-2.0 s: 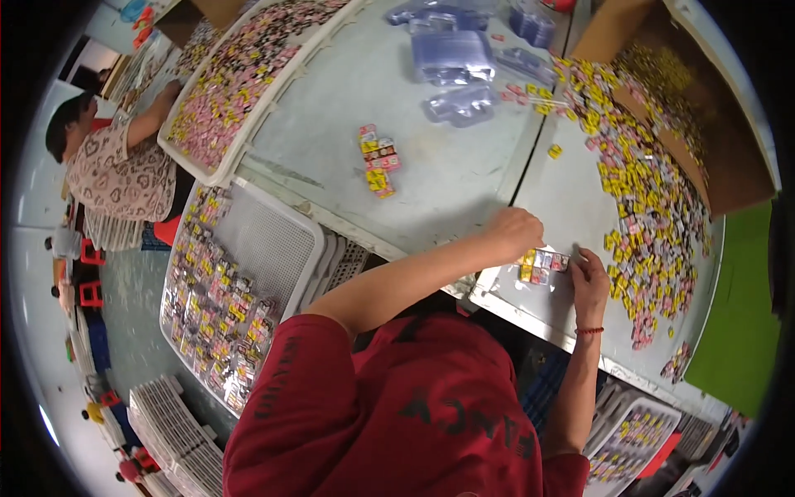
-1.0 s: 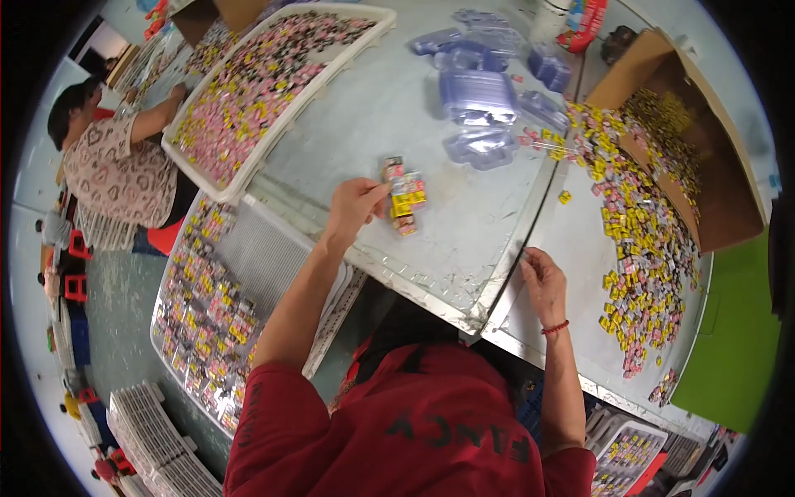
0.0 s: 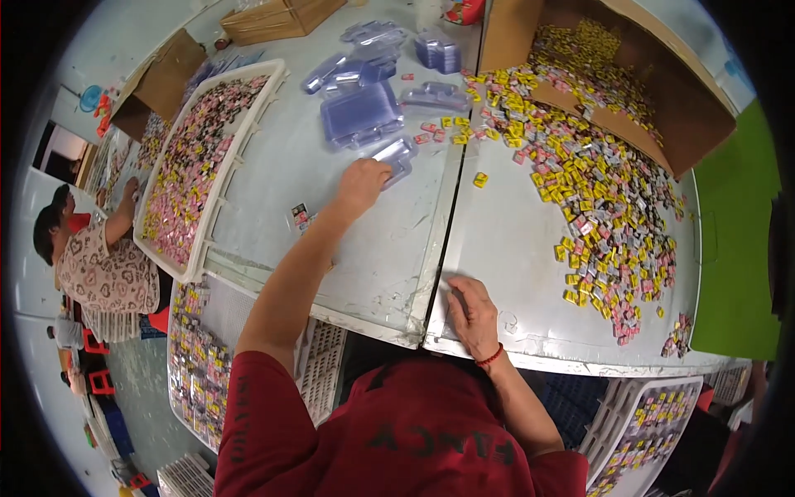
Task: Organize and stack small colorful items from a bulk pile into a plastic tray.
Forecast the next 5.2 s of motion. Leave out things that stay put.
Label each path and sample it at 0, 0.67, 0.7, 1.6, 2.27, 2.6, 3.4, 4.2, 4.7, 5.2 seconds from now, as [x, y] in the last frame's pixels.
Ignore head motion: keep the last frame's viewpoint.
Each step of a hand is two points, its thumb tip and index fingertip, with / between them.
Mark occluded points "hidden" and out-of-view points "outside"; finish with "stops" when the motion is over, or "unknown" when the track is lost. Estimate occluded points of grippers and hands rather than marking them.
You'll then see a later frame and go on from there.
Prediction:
clear plastic blister tray: [390, 162] [487, 297] [492, 299] [515, 311] stops
small yellow packet: hidden hidden hidden hidden hidden hidden [506, 233] [507, 236] [518, 222] [513, 226]
left hand: [388, 177]/[387, 179] [465, 303]/[470, 295] [473, 313]/[478, 304] [501, 242]/[514, 227] [503, 234]/[511, 217] [513, 239]/[530, 228] [493, 231]/[512, 217] [503, 243]/[509, 228] [511, 232]/[524, 214] [495, 238]/[511, 218]
right hand: [454, 295]/[454, 281] [554, 267]/[566, 252] [558, 262]/[573, 248] [566, 267]/[566, 254] [537, 249]/[544, 239] [547, 245]/[551, 235] [547, 252]/[549, 242] [539, 245]/[542, 233] [529, 229]/[532, 221] [562, 260]/[569, 246]

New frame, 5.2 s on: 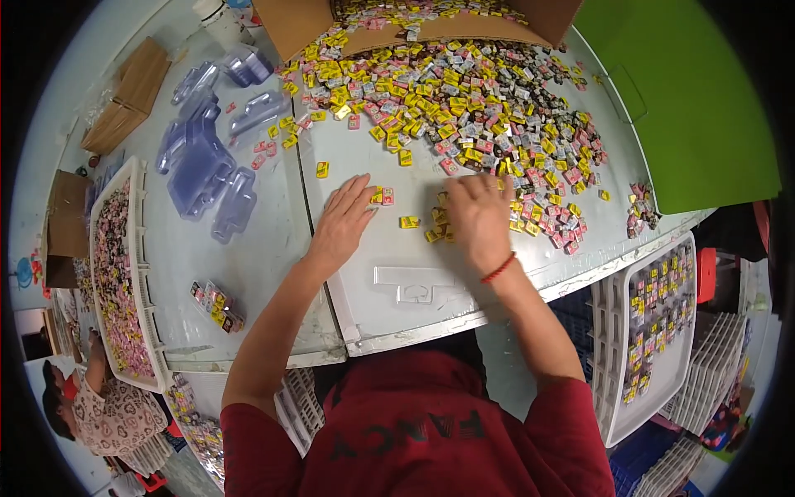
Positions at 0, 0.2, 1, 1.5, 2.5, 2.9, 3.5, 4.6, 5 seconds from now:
small brown packet: hidden hidden [337, 183] [342, 189] [353, 201] [362, 198] [359, 204] hidden hidden
small white packet: hidden [360, 195] [360, 195] [365, 196] [364, 196] [373, 193] [371, 200] [394, 259] [406, 270]
small yellow packet: [376, 195] [376, 195] [374, 196] [374, 196] [374, 196] [374, 196] [377, 199] [399, 260] [413, 272]
small pink packet: [388, 196] [388, 196] [388, 196] [388, 196] [388, 196] [391, 195] [388, 197] [414, 253] [424, 274]
left hand: [370, 215]/[372, 188] [422, 194]/[435, 177] [339, 184]/[338, 172] [357, 202]/[352, 185] [342, 216]/[337, 197] [354, 213]/[349, 189] [377, 216]/[370, 182] [388, 268]/[389, 249] [402, 281]/[403, 264]
right hand: [449, 199]/[449, 181] [490, 195]/[490, 177] [486, 192]/[487, 176] [415, 188]/[418, 181] [422, 205]/[418, 185] [413, 203]/[413, 181] [410, 205]/[404, 180] [427, 264]/[417, 243] [436, 279]/[432, 260]

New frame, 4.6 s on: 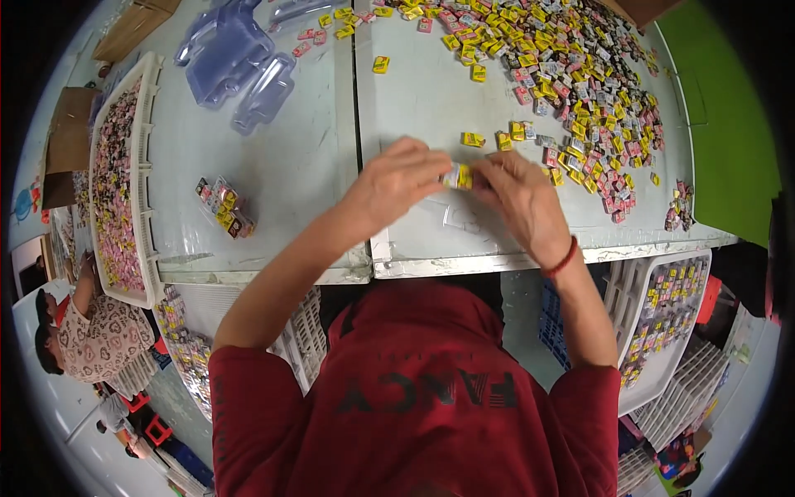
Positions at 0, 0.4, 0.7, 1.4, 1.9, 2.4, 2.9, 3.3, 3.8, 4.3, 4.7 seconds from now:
small white packet: [450, 176] [458, 193] [463, 192] [466, 196] [454, 188] stops
small yellow packet: [463, 176] [470, 195] [476, 196] [478, 199] [467, 189] stops
small pink packet: [475, 174] [482, 200] [486, 200] [483, 194] stops
small yellow packet: hidden hidden hidden hidden hidden [517, 153] [500, 191] [496, 192] [502, 188] stops
left hand: [438, 186]/[446, 164] [448, 203]/[454, 185] [449, 203]/[453, 187] [448, 238]/[452, 178] [442, 236]/[435, 167] [451, 231]/[454, 164] [474, 232]/[486, 182] [468, 236]/[484, 177] [543, 114]/[555, 101] [536, 114]/[548, 99] [507, 121]/[512, 107]
right hand: [482, 190]/[478, 164] [484, 210]/[487, 188] [486, 211]/[493, 196] [463, 245]/[489, 197] [502, 158]/[493, 143] [518, 160]/[518, 145] [504, 191]/[508, 185] [498, 190]/[502, 186] [566, 119]/[574, 107] [573, 127]/[578, 116] [550, 131]/[550, 120]

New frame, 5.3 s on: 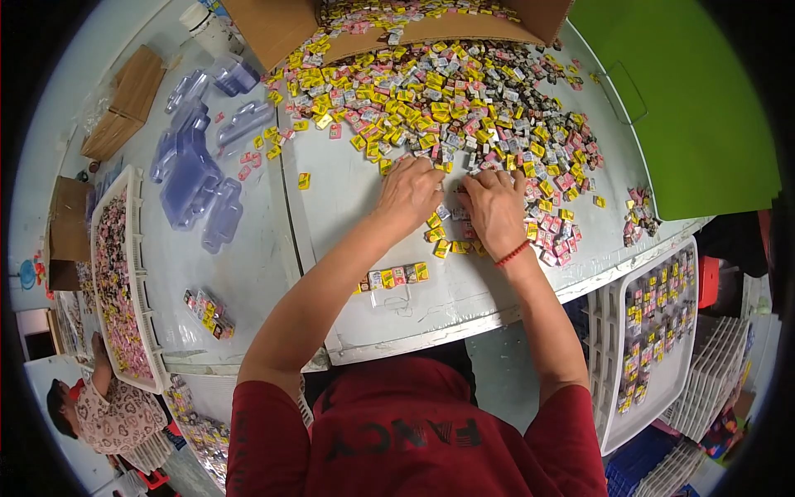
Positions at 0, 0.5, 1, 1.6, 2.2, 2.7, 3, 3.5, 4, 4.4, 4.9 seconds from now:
small brown packet: hidden hidden [474, 174] [448, 227] [412, 288] [401, 290] [400, 291] [397, 293] [397, 293] hidden hidden
small white packet: hidden hidden hidden hidden [337, 238] [387, 292] [386, 290] [383, 295] [383, 295] hidden hidden
small yellow packet: [388, 234] [388, 234] [388, 234] [388, 234] [388, 234] [388, 234] [388, 234] [388, 234] [388, 233] [406, 250] [398, 294]
left hand: [441, 192]/[442, 179] [392, 176]/[389, 171] [442, 159]/[440, 145] [336, 216]/[336, 199] [341, 249]/[337, 235] [393, 303]/[387, 293] [390, 305]/[389, 295] [381, 317]/[377, 305] [390, 314]/[382, 279] [399, 311]/[393, 297] [395, 306]/[390, 293]
right hand: [465, 194]/[466, 181] [469, 185]/[471, 176] [472, 179]/[474, 171] [449, 236]/[446, 220] [416, 293]/[411, 272] [412, 299]/[410, 284] [415, 303]/[402, 285] [420, 281]/[413, 267] [403, 234]/[395, 221] [420, 254]/[412, 240] [410, 292]/[410, 287]

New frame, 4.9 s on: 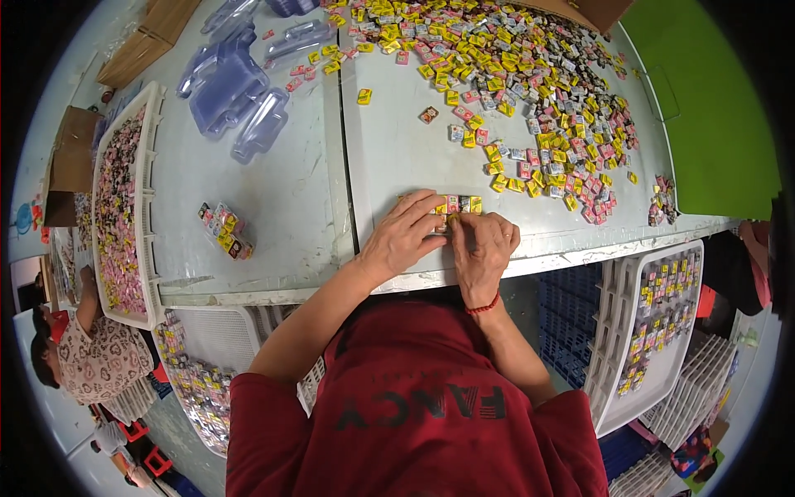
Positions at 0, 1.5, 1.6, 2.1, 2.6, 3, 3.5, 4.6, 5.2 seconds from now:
clear blister tray of colorful items: [225, 230] [225, 230] [225, 230] [225, 230] [228, 230] [238, 221] [210, 291] [200, 332] [196, 327]
stack of filled blister trays: [229, 232] [229, 232] [229, 232] [229, 232] [230, 236] [240, 227] [212, 294] [201, 333] [197, 329]
clear plastic blister tray: [450, 212] [319, 190] [257, 198] [255, 199] [254, 196] [259, 189] [224, 266] [203, 324] [198, 321]
left hand: [437, 240]/[438, 223] [300, 198]/[311, 200] [237, 212]/[246, 211] [219, 225]/[227, 217] [203, 244]/[238, 223] [211, 218]/[248, 205] [206, 285]/[219, 266] [200, 323]/[197, 316] [215, 331]/[192, 319]
right hand: [458, 225]/[462, 218] [337, 167]/[332, 149] [263, 177]/[260, 160] [249, 179]/[255, 157] [250, 179]/[259, 175] [253, 176]/[255, 175] [213, 263]/[219, 241] [234, 310]/[233, 289] [248, 302]/[245, 280]

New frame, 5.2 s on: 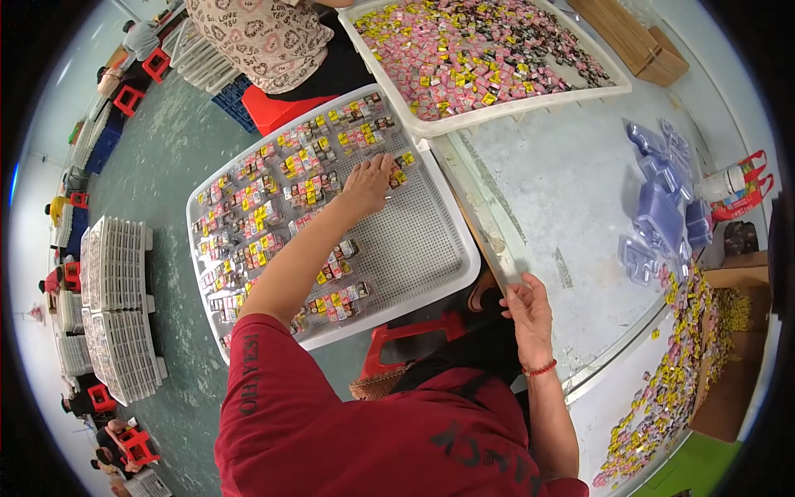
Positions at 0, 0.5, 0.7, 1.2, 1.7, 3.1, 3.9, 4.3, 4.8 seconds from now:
clear blister tray of colorful items: [393, 175] [388, 164] [381, 163] [381, 163] hidden hidden hidden hidden hidden
clear plastic blister tray: [393, 171] [388, 160] [380, 160] [380, 160] [380, 160] hidden hidden hidden hidden
clear plastic blister tray: [637, 260] [637, 260] [637, 260] [648, 268] [634, 253] [598, 412] stops
left hand: [380, 194]/[387, 158] [369, 177]/[380, 159] [354, 175]/[369, 155] [621, 281]/[627, 270] [626, 266]/[622, 262] [606, 378]/[637, 369] [616, 381]/[640, 372] [568, 423]/[598, 408] [602, 401]/[612, 397]
right hand: [509, 292]/[518, 273] [507, 301]/[519, 280] [505, 304]/[520, 283] [542, 353]/[553, 337] [558, 377]/[565, 365] [650, 380]/[661, 388] [634, 393]/[641, 389] [620, 412]/[624, 405] [608, 423]/[609, 416]

